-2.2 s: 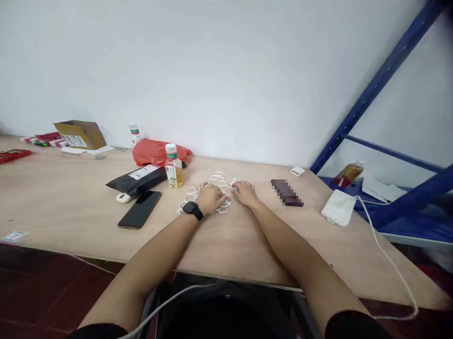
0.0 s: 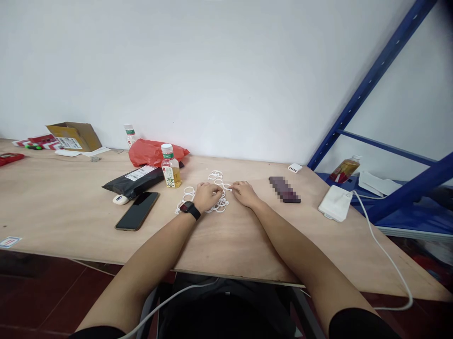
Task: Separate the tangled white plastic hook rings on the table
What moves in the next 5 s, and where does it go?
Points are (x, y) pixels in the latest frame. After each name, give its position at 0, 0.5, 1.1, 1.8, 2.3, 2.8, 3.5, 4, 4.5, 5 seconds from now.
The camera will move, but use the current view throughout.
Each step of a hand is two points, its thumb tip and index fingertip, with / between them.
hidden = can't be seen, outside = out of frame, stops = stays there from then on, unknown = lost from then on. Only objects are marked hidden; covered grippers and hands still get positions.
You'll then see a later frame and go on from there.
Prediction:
small bunch of white hook rings: (215, 175) (215, 175) (215, 175) (215, 175) (215, 175) (215, 175) (215, 175) (215, 175) (215, 175) (224, 177)
left hand: (220, 191)/(223, 193) (222, 192)/(225, 184) (225, 192)/(223, 192) (226, 193)/(219, 197) (222, 190)/(223, 184) (216, 186)/(221, 185) (221, 189)/(224, 189) stops
right hand: (233, 190)/(229, 188) (227, 193)/(224, 192) (228, 193)/(222, 190) (227, 189)/(226, 189) (227, 188)/(225, 188) (220, 195)/(219, 193) (225, 191)/(222, 190) (229, 190)/(226, 192) (226, 177)/(221, 173) (223, 183)/(223, 183)

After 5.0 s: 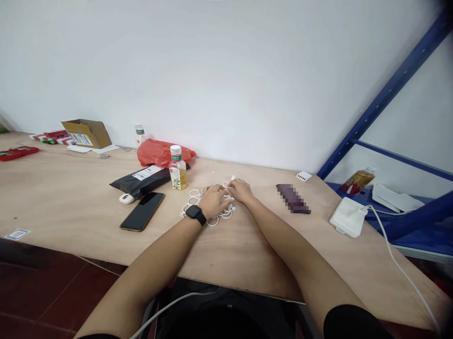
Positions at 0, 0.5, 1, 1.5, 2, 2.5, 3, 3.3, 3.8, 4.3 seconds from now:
small bunch of white hook rings: (231, 182) (250, 197) (256, 195) stops
white plastic hook ring: hidden (229, 199) (238, 199) (234, 203) (249, 198) (245, 198) hidden hidden hidden hidden
left hand: (233, 200)/(230, 195) (233, 201)/(231, 197) (236, 199)/(239, 195) (230, 200)/(233, 204) (225, 193)/(229, 189) (227, 198)/(226, 195) (233, 196)/(235, 197) (233, 200)/(235, 201) (235, 198)/(235, 197) (240, 205)/(236, 204)
right hand: (229, 187)/(228, 187) (252, 202)/(251, 201) (243, 199)/(241, 201) (235, 203)/(233, 205) (250, 197)/(244, 193) (251, 201)/(246, 200) (240, 205)/(233, 206) (245, 205)/(237, 203) (238, 205)/(235, 204) (240, 205)/(236, 204)

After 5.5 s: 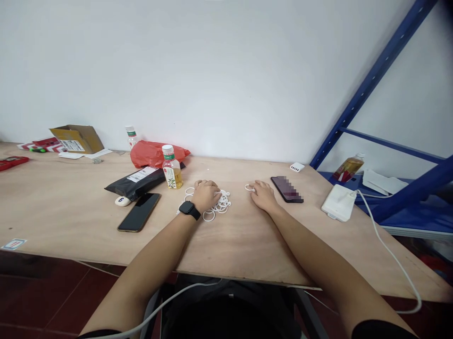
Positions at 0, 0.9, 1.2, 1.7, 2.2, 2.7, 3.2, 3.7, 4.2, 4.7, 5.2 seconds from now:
pile of white plastic hook rings: (213, 202) (213, 202) (212, 203) (218, 203) (220, 203) (222, 204) (222, 203) (229, 209) (230, 210) (231, 211) (235, 211)
white plastic hook ring: hidden (233, 194) (235, 198) (240, 211) hidden hidden hidden hidden hidden hidden hidden
left hand: (222, 192)/(220, 193) (232, 194)/(230, 195) (235, 199)/(233, 201) (227, 202)/(223, 183) (216, 197)/(211, 186) (221, 204)/(216, 183) (217, 208)/(211, 187) (234, 194)/(229, 194) (238, 196)/(235, 193) (232, 194)/(228, 198) (235, 192)/(236, 188)
right hand: (252, 191)/(249, 185) (236, 196)/(231, 194) (239, 197)/(232, 198) (243, 191)/(237, 187) (229, 208)/(226, 191) (229, 213)/(225, 193) (229, 211)/(226, 192) (235, 207)/(233, 189) (236, 204)/(234, 189) (238, 197)/(234, 191) (240, 191)/(236, 188)

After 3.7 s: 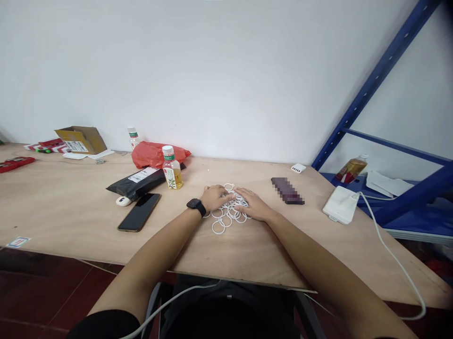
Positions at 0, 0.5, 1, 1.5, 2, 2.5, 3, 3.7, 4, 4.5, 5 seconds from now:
white plastic hook ring: hidden hidden hidden (236, 190) (235, 193) (234, 190) (241, 182) stops
white plastic hook ring: hidden hidden hidden hidden hidden hidden hidden (234, 194) (237, 191) (236, 193) (244, 182)
right hand: (235, 208)/(233, 190) (236, 206)/(234, 190) (237, 199)/(234, 192) (240, 192)/(236, 189) (238, 194)/(234, 193) (236, 194)/(233, 190) (245, 185)/(243, 185) (240, 196)/(237, 193) (239, 193)/(237, 192) (237, 194)/(234, 193) (245, 186)/(241, 185)

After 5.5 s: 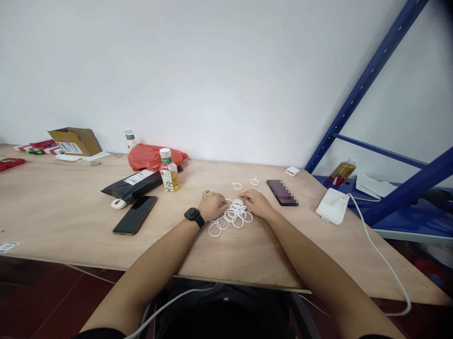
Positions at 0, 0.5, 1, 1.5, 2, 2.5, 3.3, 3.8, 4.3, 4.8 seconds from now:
white plastic hook ring: (254, 182) (253, 181) (231, 182) stops
white plastic hook ring: hidden hidden hidden (246, 198) (234, 197) (234, 195) (238, 191) stops
white plastic hook ring: hidden hidden hidden hidden hidden hidden (226, 204) (230, 195) (232, 197) (231, 199)
left hand: (230, 206)/(226, 207) (228, 204)/(223, 205) (229, 205)/(226, 203) (232, 202)/(231, 198) (235, 197)/(234, 197) (234, 196)/(234, 195) (224, 205)/(223, 207) (232, 198)/(231, 200) (232, 196)/(232, 196) (232, 196)/(233, 197)
right hand: (245, 199)/(238, 198) (242, 189)/(245, 184) (246, 193)/(238, 190) (249, 200)/(245, 201) (237, 197)/(235, 196) (239, 194)/(236, 194) (237, 200)/(232, 200) (234, 196)/(230, 195) stops

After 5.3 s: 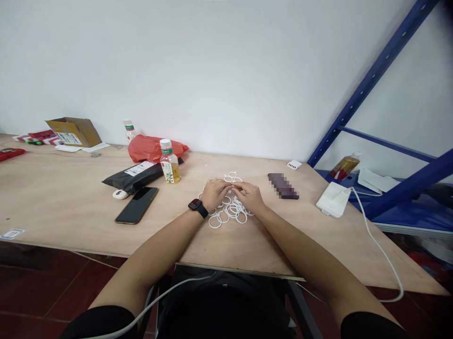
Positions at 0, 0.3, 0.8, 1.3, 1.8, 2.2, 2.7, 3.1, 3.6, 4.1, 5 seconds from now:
white plastic hook ring: hidden hidden (229, 199) (229, 189) (231, 187) (232, 187) (232, 188) (232, 188) (236, 182) stops
left hand: (232, 187)/(234, 186) (230, 193)/(231, 191) (232, 200)/(226, 199) (225, 191)/(230, 185) (230, 189)/(231, 184) (230, 188)/(230, 186) (232, 189)/(235, 188) (231, 188)/(231, 188) (220, 191)/(222, 190) (226, 187)/(227, 188) (230, 190)/(228, 191)
right hand: (234, 188)/(230, 184) (239, 184)/(234, 179) (240, 188)/(235, 186) (232, 193)/(229, 189) (234, 192)/(231, 191) (235, 190)/(232, 184) (234, 189)/(231, 187) (234, 189)/(230, 187) (240, 185)/(236, 175) (233, 191)/(228, 185) (232, 191)/(228, 188)

